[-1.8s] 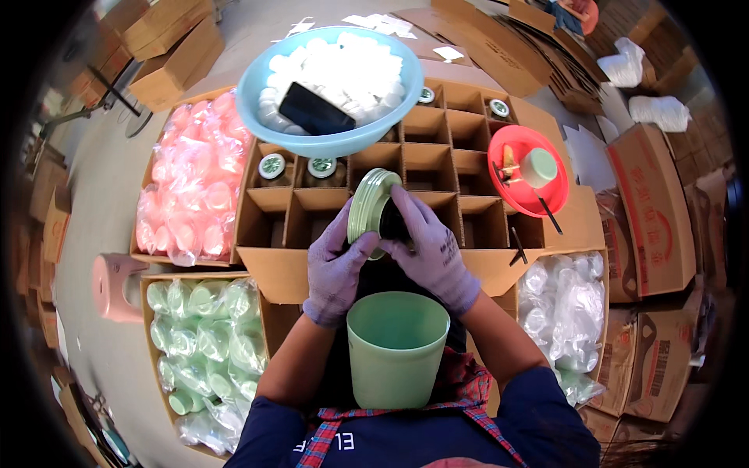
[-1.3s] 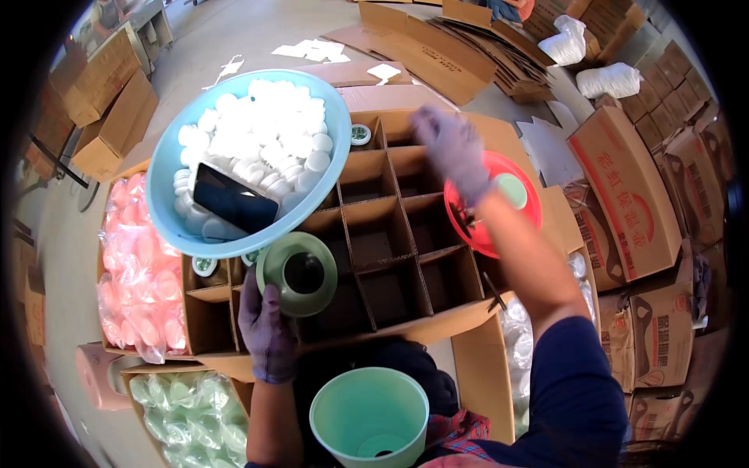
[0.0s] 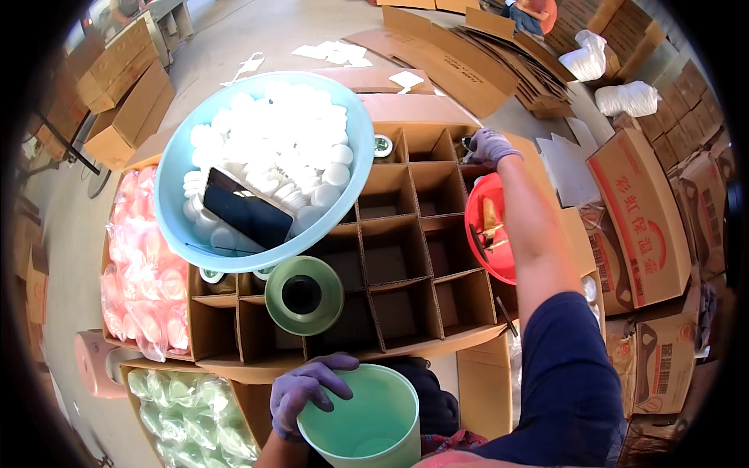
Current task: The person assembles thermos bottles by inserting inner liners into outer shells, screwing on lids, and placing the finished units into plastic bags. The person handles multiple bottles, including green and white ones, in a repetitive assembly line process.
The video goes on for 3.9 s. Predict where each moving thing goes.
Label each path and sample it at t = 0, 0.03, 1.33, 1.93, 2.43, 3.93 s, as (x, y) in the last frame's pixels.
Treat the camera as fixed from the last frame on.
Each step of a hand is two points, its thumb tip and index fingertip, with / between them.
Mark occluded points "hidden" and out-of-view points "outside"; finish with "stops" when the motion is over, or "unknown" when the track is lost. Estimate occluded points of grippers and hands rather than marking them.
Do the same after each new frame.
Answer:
green thermos outer shell: (363, 421) (361, 423) (362, 423) (363, 424) (369, 426) outside
silver glass inner liner: (468, 149) (473, 149) (472, 146) (473, 145) (475, 144) (469, 376)
left hand: (299, 386)/(330, 407) (298, 385)/(329, 406) (300, 382)/(329, 404) (302, 387)/(329, 407) (310, 386)/(331, 408) outside
right hand: (476, 153)/(480, 142) (476, 141)/(481, 134) (470, 149)/(473, 148) (468, 150)/(467, 130) (479, 135)/(478, 124) (526, 389)/(496, 378)

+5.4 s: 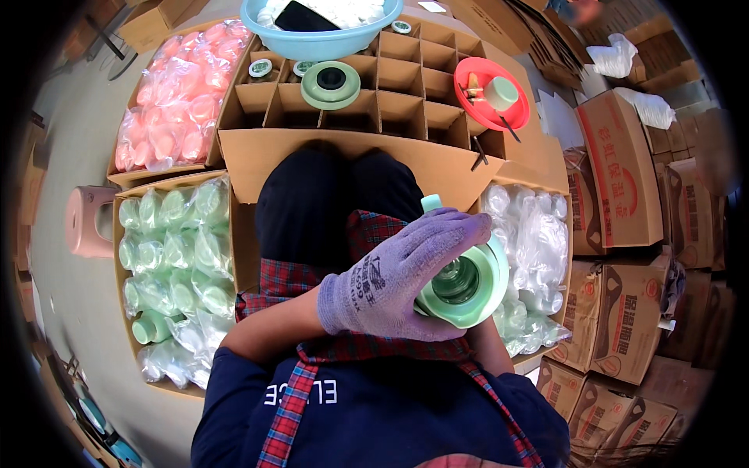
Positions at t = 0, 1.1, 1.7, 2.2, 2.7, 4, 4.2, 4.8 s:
green thermos outer shell: (468, 287) (363, 211) (363, 211) (367, 209) (357, 196) (371, 202) (373, 224) (370, 261)
green base cap with black center: (330, 83) (326, 84) (363, 149) (368, 169) (368, 156) (374, 164) (372, 181) (401, 248)
silver glass inner liner: (454, 278) (361, 195) (361, 195) hidden hidden hidden hidden hidden
left hand: (454, 325)/(486, 224) (337, 96)/(317, 86) (342, 192)/(363, 141) (334, 188)/(357, 178) (300, 157)/(303, 140) (331, 169)/(336, 127) (345, 180)/(362, 154) (329, 225)/(340, 226)
right hand: (433, 235)/(433, 212) (375, 158)/(375, 121) (428, 138)/(414, 118) (417, 178)/(380, 181) (400, 205)/(401, 154) (392, 168)/(381, 148) (386, 205)/(373, 187) (409, 261)/(408, 234)

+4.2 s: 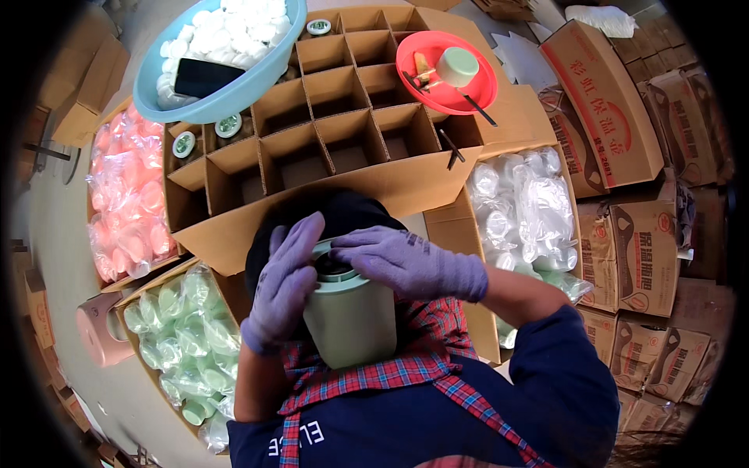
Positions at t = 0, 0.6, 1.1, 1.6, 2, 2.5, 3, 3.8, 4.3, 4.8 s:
green thermos outer shell: (351, 318) (363, 343) (350, 344) (366, 368) (371, 347) (377, 344) (377, 335) (359, 300) (334, 345) (319, 302)
green base cap with black center: (335, 267) (388, 331) (400, 338) (412, 364) (427, 341) (422, 343) (425, 329) hidden hidden hidden
silver glass inner liner: hidden hidden hidden hidden hidden hidden hidden hidden (362, 304) (326, 263)
metal T-handle wrench: (452, 149) (452, 149) (450, 255) (433, 393) (440, 322) (447, 355) (436, 314) (447, 149) stops
left hand: (307, 271)/(315, 224) (311, 316)/(322, 309) (364, 284)/(367, 284) (389, 298)/(384, 298) (383, 376)/(356, 369) (364, 365)/(341, 354) (386, 370)/(354, 360) (348, 332)/(310, 321) (321, 361)/(317, 343) (289, 330)/(297, 320)
right hand: (360, 278)/(340, 260) (402, 330)/(393, 301) (462, 219)/(451, 208) (444, 376)/(434, 364) (440, 325)/(443, 322) (449, 358)/(440, 334) (430, 324)/(435, 321) (451, 250)/(451, 172) (365, 361)/(322, 268) (270, 24)/(259, 12)

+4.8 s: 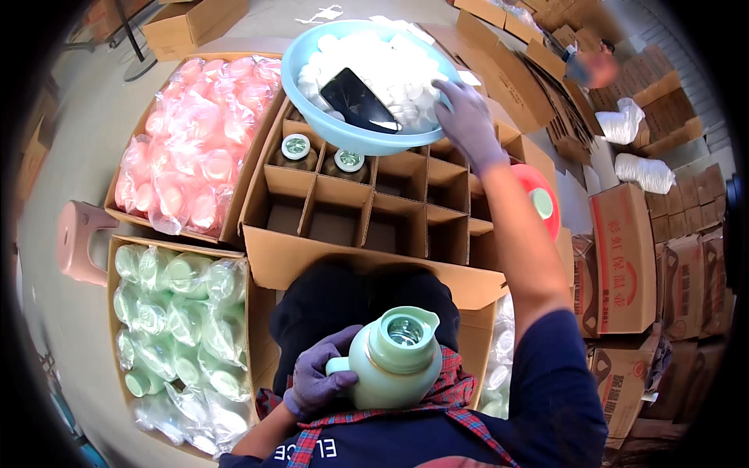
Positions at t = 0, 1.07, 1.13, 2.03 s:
green thermos outer shell: (394, 363) (402, 379) (402, 378) (401, 362)
white thermos stopper: hidden (429, 336) (430, 333) (409, 309)
left hand: (352, 377)/(350, 369) (371, 387)/(354, 380) (370, 385)/(353, 380) (372, 370)/(355, 370)
right hand: (439, 101)/(434, 82) (440, 353)/(431, 325) (441, 348)/(434, 325) (533, 209)/(552, 185)

